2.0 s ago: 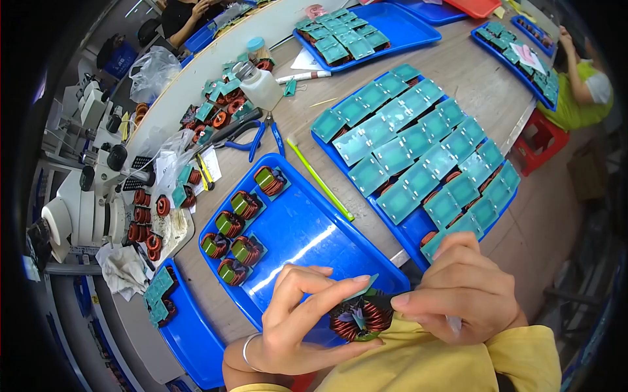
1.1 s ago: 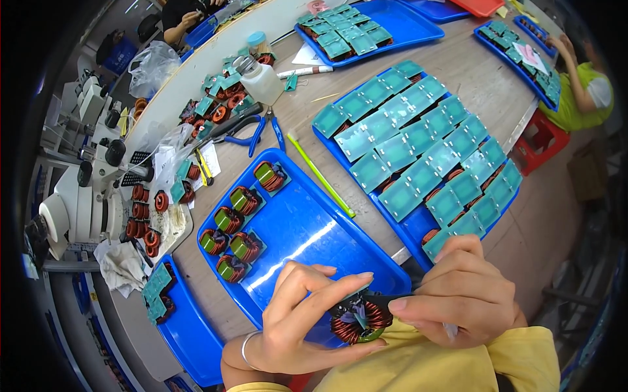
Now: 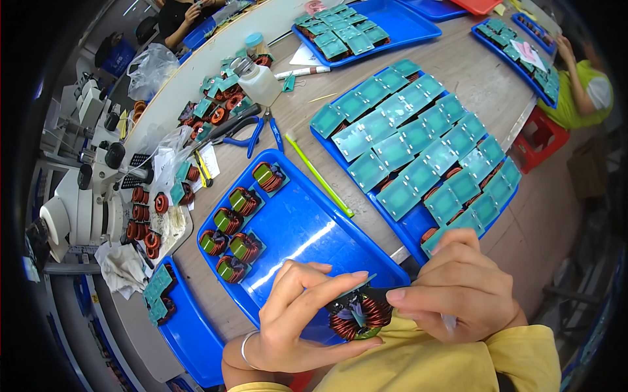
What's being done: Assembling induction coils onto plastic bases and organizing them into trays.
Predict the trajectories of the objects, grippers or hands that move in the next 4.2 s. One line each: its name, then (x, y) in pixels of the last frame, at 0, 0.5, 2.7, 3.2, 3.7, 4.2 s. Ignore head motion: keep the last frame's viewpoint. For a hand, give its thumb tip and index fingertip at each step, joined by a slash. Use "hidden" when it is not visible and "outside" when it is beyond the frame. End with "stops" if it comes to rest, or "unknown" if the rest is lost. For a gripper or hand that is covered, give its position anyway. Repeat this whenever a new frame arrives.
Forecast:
black cone-shaped glue applicator: (387, 297) (387, 296) (372, 256) (331, 243) (385, 220) (541, 174)
copper coil on green base: (359, 311) hidden (348, 287) (338, 286) (288, 242) (272, 227)
right hand: (400, 303)/(394, 301) (404, 305)/(396, 293) (354, 308)/(373, 278) (348, 300)/(337, 245) (370, 292)/(389, 214) (505, 233)/(546, 164)

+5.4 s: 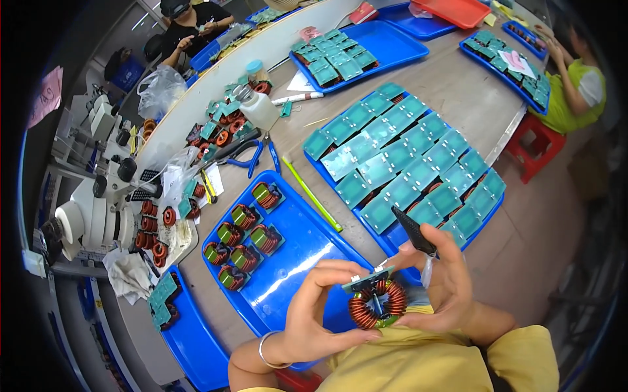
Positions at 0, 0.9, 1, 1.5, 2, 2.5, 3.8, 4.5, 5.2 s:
black cone-shaped glue applicator: (415, 233) (415, 235) (421, 235) (429, 243) (404, 249) (396, 247) (420, 249) (423, 269) (420, 240)
copper coil on green base: (376, 300) (377, 310) (377, 308) (379, 312) (366, 304) (361, 307) (374, 308) (376, 305) (362, 300)
left hand: (375, 347)/(356, 279) (377, 338)/(353, 282) (376, 339)/(358, 281) (370, 348)/(350, 272) (372, 326)/(357, 270) (369, 338)/(357, 270) (373, 340)/(353, 274) (372, 332)/(358, 267) (364, 330)/(348, 270)
right hand: (389, 327)/(417, 226) (394, 330)/(420, 221) (397, 330)/(427, 221) (389, 337)/(428, 241) (379, 330)/(413, 242) (382, 330)/(401, 244) (381, 327)/(420, 249) (371, 327)/(428, 267) (374, 330)/(422, 242)

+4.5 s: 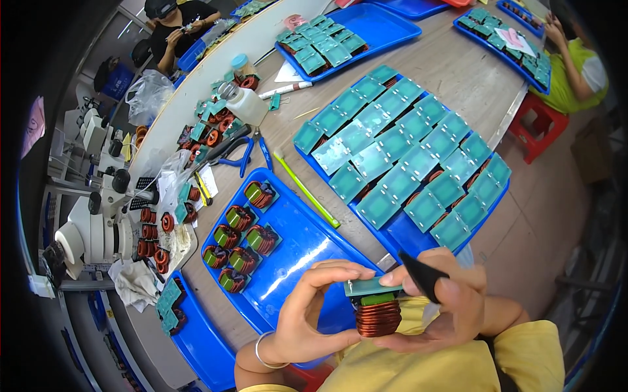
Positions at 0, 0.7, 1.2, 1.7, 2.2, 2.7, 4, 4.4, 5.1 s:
black cone-shaped glue applicator: (423, 277) (419, 245) (407, 252) (406, 245) (412, 230) (551, 173) (548, 175) (532, 194) (411, 268)
copper coil on green base: (376, 309) (362, 305) (366, 312) (364, 304) (345, 270) (369, 29) (373, 37) stops
copper coil on green base: (450, 232) (450, 232) (450, 232) (450, 232) (450, 232) (450, 232) (450, 232) (442, 241) (382, 326)
left hand: (372, 336)/(355, 272) (364, 335)/(344, 276) (367, 343)/(349, 277) (368, 347)/(344, 269) (354, 307)/(322, 247) (388, 32)/(363, 23) (459, 258)/(457, 208) (440, 255)/(434, 223) (341, 321)/(375, 293)
right hand: (370, 334)/(427, 283) (373, 336)/(420, 253) (377, 334)/(419, 253) (373, 332)/(416, 242) (381, 300)/(418, 235) (525, 217)/(555, 169) (537, 209)/(551, 172) (517, 239)/(536, 187) (395, 344)/(410, 267)

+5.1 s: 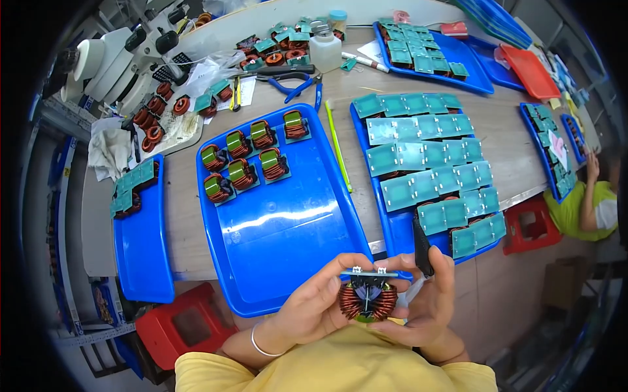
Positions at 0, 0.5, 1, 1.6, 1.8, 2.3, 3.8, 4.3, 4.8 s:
black cone-shaped glue applicator: (422, 249) (425, 249) (434, 262) (444, 256) (443, 249) (432, 237) (431, 261) (448, 221) (449, 136)
copper coil on green base: (368, 295) (364, 296) (376, 309) (385, 308) (386, 305) (364, 290) (369, 297) (360, 292) (418, 202)
left hand: (331, 273)/(371, 262) (352, 311)/(359, 261) (360, 347)/(362, 268) (362, 345)/(373, 268) (365, 347)/(375, 264) (371, 328)/(356, 257) (365, 332)/(366, 252) (365, 328)/(366, 252) (383, 244)/(399, 197)
right hand: (363, 322)/(428, 244) (354, 327)/(427, 247) (353, 341)/(427, 266) (363, 341)/(437, 261) (365, 338)/(439, 255) (374, 327)/(440, 232) (366, 329)/(427, 258) (398, 294)/(458, 214) (429, 214)/(450, 125)

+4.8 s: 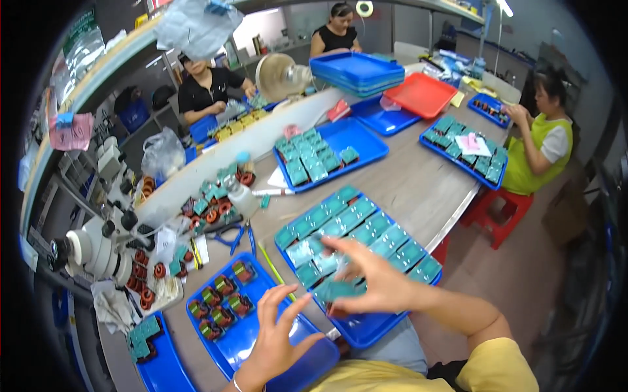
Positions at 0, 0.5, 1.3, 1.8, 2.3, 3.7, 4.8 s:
black cone-shaped glue applicator: (329, 248) (356, 227) (396, 195) (327, 291) (329, 296) (334, 322) (317, 307)
copper coil on green base: (339, 295) (367, 143) (364, 150) stops
copper coil on green base: (361, 296) (361, 296) (360, 307) (291, 333) (284, 343) (289, 349) (289, 342)
left hand: (322, 333)/(310, 305) (306, 331)/(302, 309) (354, 320)/(359, 290) (290, 350)/(293, 298) (265, 344)/(288, 315) (304, 379)/(288, 333) (297, 370)/(283, 323)
right hand: (338, 305)/(327, 239) (366, 142)/(377, 116) (380, 228)/(402, 189) (319, 349)/(328, 292) (305, 364)/(334, 291) (304, 371)/(326, 318) (306, 364)/(315, 303)

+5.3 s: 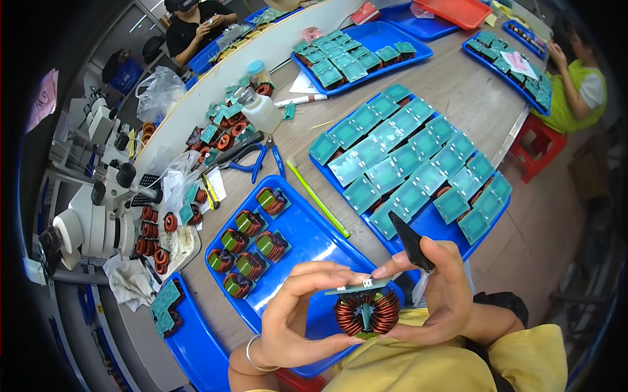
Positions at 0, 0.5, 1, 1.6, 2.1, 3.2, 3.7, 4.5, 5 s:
black cone-shaped glue applicator: (411, 243) (427, 245) (400, 232) (415, 237) (401, 252) hidden (387, 308) (385, 308) (415, 271)
copper coil on green base: (366, 309) (382, 306) (367, 299) (370, 299) (367, 317) (359, 314) (358, 313) (358, 309) (357, 299)
left hand: (364, 340)/(346, 280) (360, 340)/(356, 267) (372, 330)/(333, 283) (369, 338)/(331, 272) (367, 354)/(358, 275) (376, 338)/(358, 278) (376, 337)/(358, 278) (376, 335)/(357, 274) (365, 338)/(343, 254)
right hand: (379, 332)/(420, 236) (377, 336)/(429, 244) (376, 317)/(403, 225) (377, 320)/(416, 236) (373, 346)/(403, 256) unknown

